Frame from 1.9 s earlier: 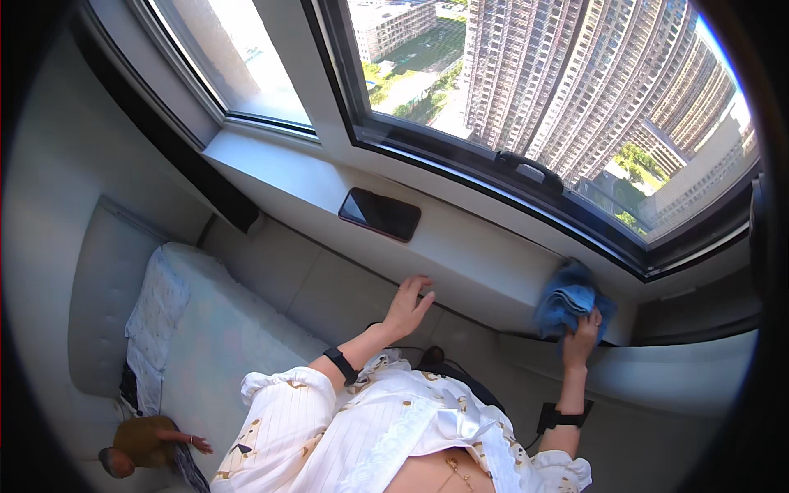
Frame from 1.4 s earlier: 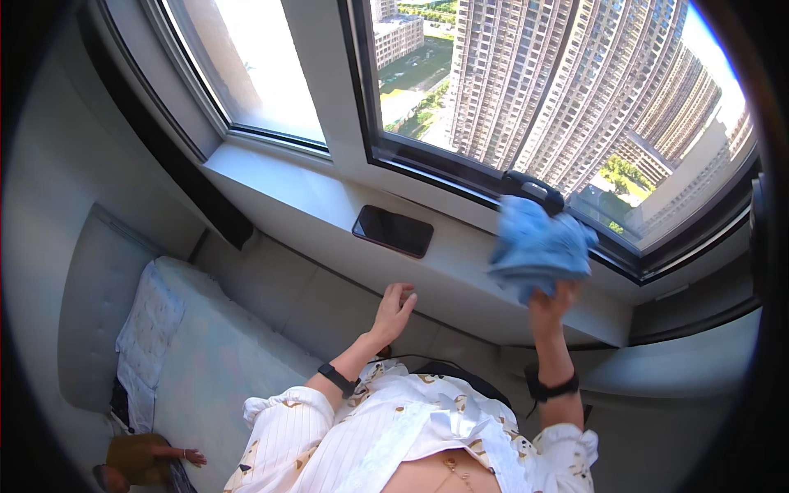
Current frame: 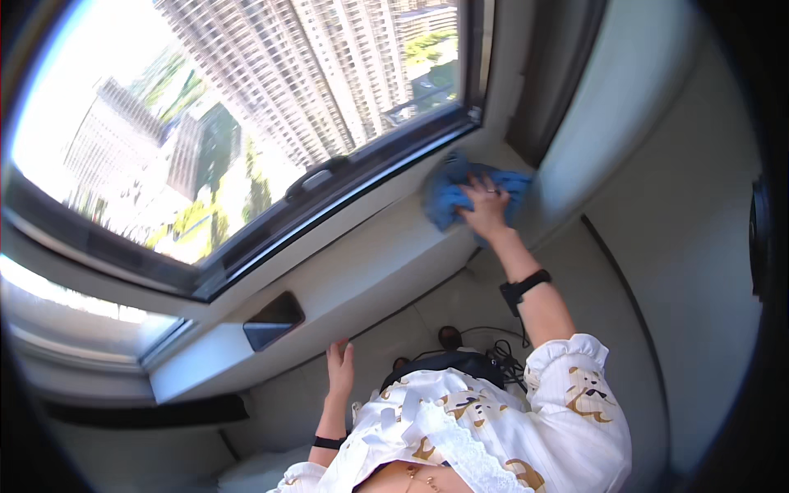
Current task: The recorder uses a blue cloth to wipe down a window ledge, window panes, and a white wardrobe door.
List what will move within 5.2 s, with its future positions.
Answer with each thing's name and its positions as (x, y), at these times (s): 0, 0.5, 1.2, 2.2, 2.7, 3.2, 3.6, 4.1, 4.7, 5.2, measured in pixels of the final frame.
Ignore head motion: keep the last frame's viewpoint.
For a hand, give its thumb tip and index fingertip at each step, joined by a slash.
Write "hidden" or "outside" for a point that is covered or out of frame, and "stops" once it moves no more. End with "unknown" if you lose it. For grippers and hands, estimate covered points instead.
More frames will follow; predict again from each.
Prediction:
blue cloth: (475, 192) (440, 225) (614, 305) (656, 281) (683, 376) (676, 427) (680, 455) hidden hidden hidden
left hand: (350, 344)/(345, 337) (402, 319)/(402, 311) (607, 268)/(597, 273) (667, 275)/(662, 278) (676, 370)/(683, 373) (676, 422)/(676, 431) unknown
right hand: (456, 208)/(457, 186) (446, 244)/(438, 230) (638, 318)/(628, 297) (638, 322)/(631, 329) (682, 391)/(683, 369) (671, 438)/(678, 424) (668, 468)/(674, 457) unknown

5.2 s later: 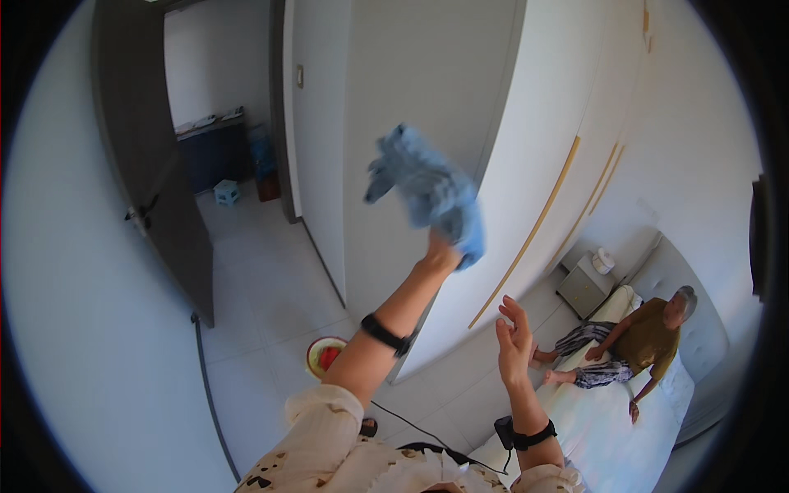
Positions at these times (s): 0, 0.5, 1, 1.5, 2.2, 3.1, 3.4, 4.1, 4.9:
blue cloth: (429, 195) (481, 175) (451, 181) (412, 77) outside outside outside (489, 160) (357, 159)
left hand: (465, 204)/(465, 188) (501, 200)/(485, 172) (466, 183)/(458, 162) (414, 72)/(410, 61) outside outside outside (509, 193)/(512, 143) (365, 157)/(368, 156)
right hand: (497, 320)/(503, 300) (500, 264)/(509, 247) (469, 264)/(492, 238) (476, 260)/(511, 245) (481, 274)/(517, 264) (492, 305)/(530, 303) (486, 295)/(527, 288) (489, 284)/(516, 258) (493, 268)/(545, 266)

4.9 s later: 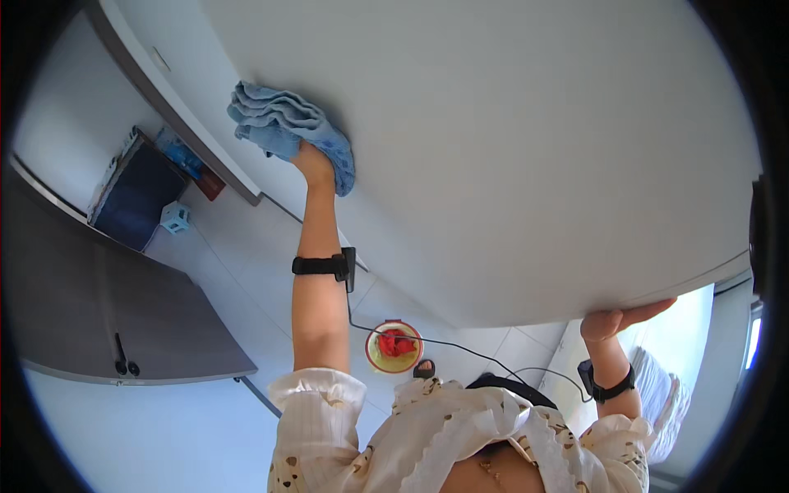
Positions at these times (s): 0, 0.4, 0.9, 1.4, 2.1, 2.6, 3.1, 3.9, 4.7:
blue cloth: (293, 132) (387, 216) (504, 304) (353, 223) (437, 286) (446, 297) (361, 238) (452, 311) (391, 276)
left hand: (303, 122)/(307, 116) (396, 208)/(398, 199) (536, 304)/(520, 270) (336, 221)/(352, 207) (430, 282)/(445, 266) (433, 285)/(449, 270) (350, 242)/(359, 229) (443, 309)/(450, 298) (375, 271)/(381, 262)
right hand: (615, 307)/(673, 293) (610, 317)/(667, 300) (611, 327)/(663, 302) (635, 335)/(682, 302) (682, 331)/(700, 290) (674, 335)/(695, 300) (664, 334)/(689, 299) (633, 361)/(664, 324) (643, 324)/(678, 281)

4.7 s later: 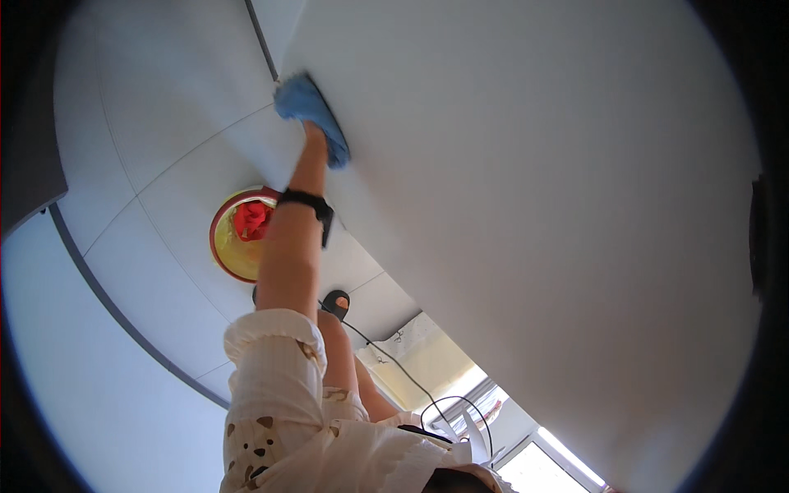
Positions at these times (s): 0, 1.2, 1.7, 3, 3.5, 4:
blue cloth: (313, 115) (413, 284) (555, 449) outside (689, 427) hidden
left hand: (297, 95)/(314, 84) (426, 287)/(431, 260) (572, 424)/(583, 422) (638, 457)/(655, 488) (684, 390)/(705, 401) (684, 410)/(703, 425)
right hand: (580, 490)/(605, 473) outside/(619, 473) (533, 463)/(554, 460) (619, 479)/(658, 459) unknown

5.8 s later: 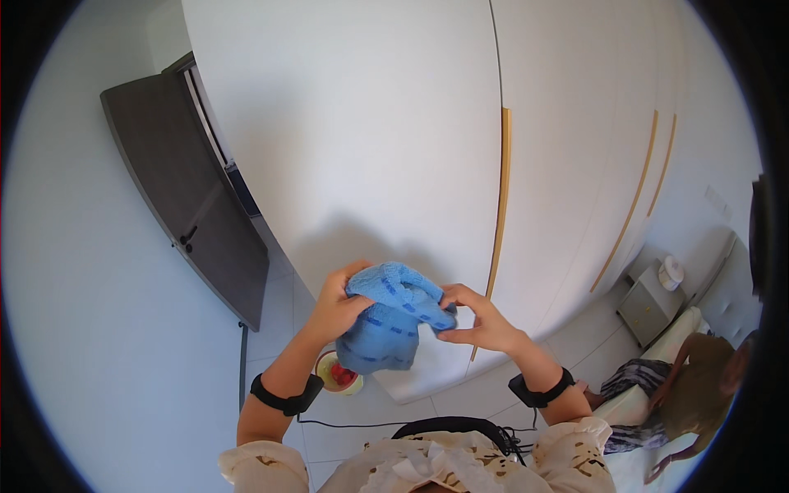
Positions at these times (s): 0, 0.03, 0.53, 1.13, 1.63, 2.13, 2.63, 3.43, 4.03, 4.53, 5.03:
blue cloth: (390, 314) (389, 315) (400, 320) (426, 329) (443, 178) (392, 85) (349, 55) (296, 1) outside outside outside
left hand: (377, 287)/(382, 273) (376, 288)/(381, 274) (359, 323)/(356, 278) (388, 321)/(370, 308) (417, 140)/(397, 122) (295, 226)/(277, 207) (297, 228)/(285, 211) (316, 228)/(299, 208) (316, 239)/(300, 216) (339, 246)/(324, 229) (331, 271)/(312, 255)
right hand: (442, 334)/(444, 306) (437, 334)/(439, 306) (453, 292)/(452, 283) (485, 300)/(488, 294) (414, 193)/(438, 151) (338, 112)/(380, 40) (322, 95)/(315, 17) (246, 46)/outside outside unknown

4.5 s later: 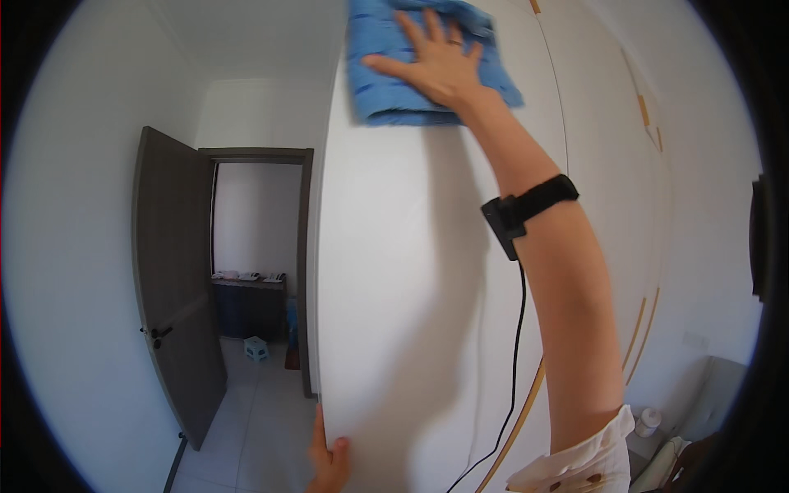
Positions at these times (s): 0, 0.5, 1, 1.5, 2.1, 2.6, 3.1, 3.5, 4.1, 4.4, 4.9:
blue cloth: (427, 62) (472, 55) (532, 183) (440, 388) (439, 432) (487, 352) (476, 425) (505, 447) (534, 387) (507, 445) (497, 461)
left hand: (344, 434)/(327, 412) (330, 454)/(309, 433) (313, 434)/(300, 409) (289, 412)/(307, 398) (291, 431)/(288, 405) (266, 432)/(278, 415) (263, 431)/(274, 412) (271, 432)/(278, 411) (258, 428)/(264, 407) (258, 426)/(261, 404) (262, 422)/(272, 406)
right hand: (367, 71)/(401, 10) (426, 13)/outside (491, 134)/(531, 104) (387, 412)/(436, 354) (393, 449)/(428, 412) (460, 332)/(510, 278) (437, 449)/(464, 414) (475, 455)/(489, 437) (528, 385)/(545, 374) (499, 448)/(517, 435) (493, 462)/(512, 451)

